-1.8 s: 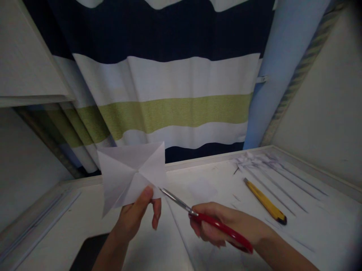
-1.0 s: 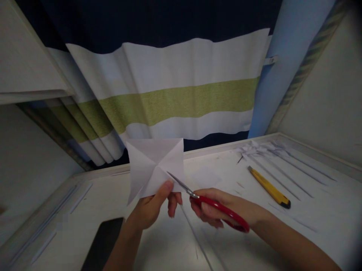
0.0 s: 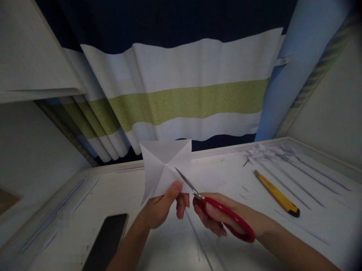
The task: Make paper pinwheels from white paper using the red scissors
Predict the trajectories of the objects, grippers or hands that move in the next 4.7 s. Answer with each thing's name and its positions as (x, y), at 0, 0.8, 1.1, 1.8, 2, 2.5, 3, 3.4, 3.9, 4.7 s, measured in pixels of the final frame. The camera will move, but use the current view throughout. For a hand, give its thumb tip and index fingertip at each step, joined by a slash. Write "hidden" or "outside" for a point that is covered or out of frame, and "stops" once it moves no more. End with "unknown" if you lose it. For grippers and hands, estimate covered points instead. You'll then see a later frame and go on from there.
left hand: (182, 180)/(185, 214) (180, 181)/(183, 213) (180, 181)/(182, 213) (181, 181)/(183, 214) (180, 181)/(182, 214) (180, 181)/(181, 216) (180, 181)/(180, 216) (179, 180)/(181, 214) (180, 182)/(172, 217) (180, 182)/(171, 216)
right hand: (204, 204)/(203, 221) (203, 206)/(205, 222) (202, 206)/(202, 224) (201, 207)/(200, 222) (201, 208)/(201, 223) (201, 208)/(200, 222) (201, 210)/(203, 223) (200, 207)/(208, 222) (203, 232)/(204, 222) (197, 210)/(203, 221)

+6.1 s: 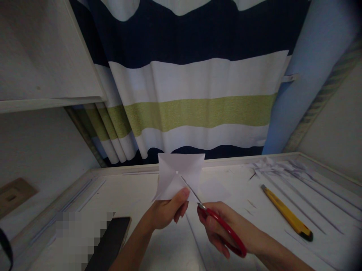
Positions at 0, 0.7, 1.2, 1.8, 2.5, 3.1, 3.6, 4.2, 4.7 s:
creased white paper square: (178, 174) (179, 174) (179, 175) (180, 175) (171, 169) (204, 190) (199, 177) (158, 164) (165, 165)
red-handled scissors: (211, 213) (210, 213) (211, 214) (211, 213) (228, 199) (232, 179) (228, 182) (208, 217) (209, 219)
left hand: (186, 187)/(173, 220) (187, 189)/(175, 220) (188, 190)/(176, 222) (188, 189)/(177, 222) (179, 184)/(170, 216) (183, 201)/(181, 230) (204, 193)/(212, 217) (166, 179)/(180, 197) (172, 181)/(183, 204)
right hand: (199, 220)/(207, 233) (215, 233)/(208, 232) (212, 224)/(207, 232) (203, 219)/(205, 233) (219, 215)/(230, 208) (215, 189)/(217, 188) (210, 185)/(216, 192) (200, 238)/(195, 229) (200, 234)/(194, 237)

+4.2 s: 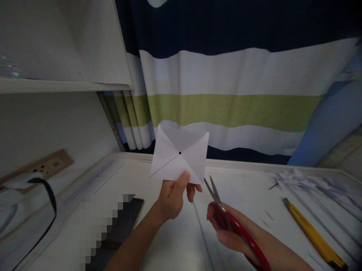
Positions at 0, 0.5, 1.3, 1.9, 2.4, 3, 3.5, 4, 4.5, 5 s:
creased white paper square: (180, 154) (187, 156) (189, 157) (189, 158) (189, 158) (190, 157) (190, 157) (189, 158) (190, 160) (191, 163)
left hand: (188, 171)/(199, 190) (193, 173)/(201, 198) (195, 175)/(203, 200) (197, 175)/(203, 201) (198, 175)/(202, 202) (199, 174)/(202, 203) (199, 176)/(203, 205) (199, 176)/(200, 206) (199, 178)/(200, 208) (200, 179)/(202, 210)
right hand: (218, 235)/(211, 225) (218, 231)/(209, 232) (220, 226)/(215, 237) (219, 227)/(214, 239) (218, 228)/(222, 245) (218, 230)/(221, 248) (217, 229)/(221, 250) (222, 225)/(215, 241) (232, 240)/(216, 239) (238, 239)/(217, 240)

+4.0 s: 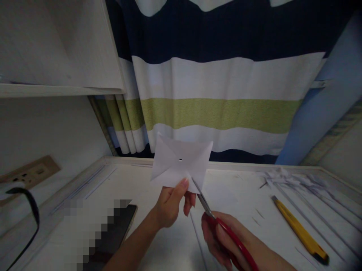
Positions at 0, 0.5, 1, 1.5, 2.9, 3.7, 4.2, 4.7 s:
creased white paper square: (180, 161) (181, 163) (183, 165) (183, 164) (191, 170) stops
left hand: (190, 178)/(192, 208) (190, 180)/(192, 210) (191, 182)/(194, 212) (191, 182)/(193, 213) (195, 189)/(191, 220) stops
right hand: (213, 226)/(207, 242) (220, 239)/(207, 240) (225, 238)/(207, 241) (214, 227)/(210, 242) (222, 235)/(197, 227) (215, 224)/(208, 240) (221, 231)/(209, 235) (226, 237)/(211, 234)

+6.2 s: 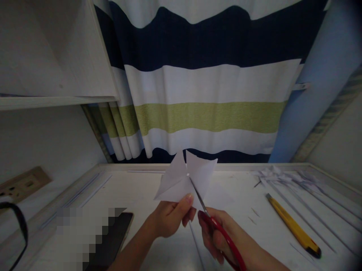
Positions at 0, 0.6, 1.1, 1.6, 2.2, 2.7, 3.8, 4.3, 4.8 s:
creased white paper square: (187, 176) (186, 173) (190, 180) (208, 185) (195, 172) (170, 163) (175, 164) stops
red-handled scissors: (211, 221) (212, 222) (242, 179) (242, 182) (229, 189) (211, 214) (209, 220) stops
left hand: (191, 194)/(182, 225) (189, 192)/(181, 222) (186, 199)/(183, 215) (192, 217)/(185, 231) (194, 189)/(195, 211) (172, 180)/(176, 198) (177, 182)/(183, 203) stops
right hand: (218, 237)/(208, 238) (202, 233)/(205, 237) (225, 187)/(228, 191) (222, 188)/(230, 191) (225, 192)/(217, 196) (201, 226)/(197, 224) (201, 227)/(202, 243) (200, 227)/(206, 244) (201, 227)/(208, 245)

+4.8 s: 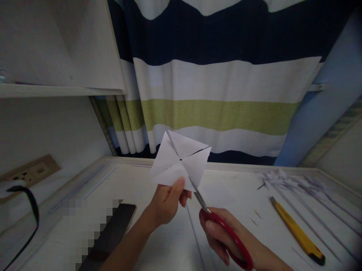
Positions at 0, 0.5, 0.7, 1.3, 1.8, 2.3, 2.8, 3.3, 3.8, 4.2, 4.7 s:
creased white paper square: (180, 160) (180, 161) (179, 161) (181, 160) (185, 164) (187, 164) (185, 164) (186, 164) stops
left hand: (183, 178)/(188, 199) (182, 177)/(188, 199) (182, 177)/(188, 198) (183, 177)/(189, 198) (188, 180)/(192, 202) (188, 181)/(192, 203) (189, 180)/(192, 203) (189, 182)/(192, 204) (192, 183)/(190, 209) (192, 183)/(191, 207) (192, 183)/(190, 211)
right hand: (205, 224)/(210, 242) (203, 222)/(209, 238) (206, 221)/(210, 236) (212, 232)/(206, 231) (217, 230)/(204, 231) (211, 220)/(204, 233) (209, 217)/(205, 235) (213, 228)/(204, 229) (221, 232)/(205, 231) (221, 225)/(208, 232) (216, 225)/(204, 233)

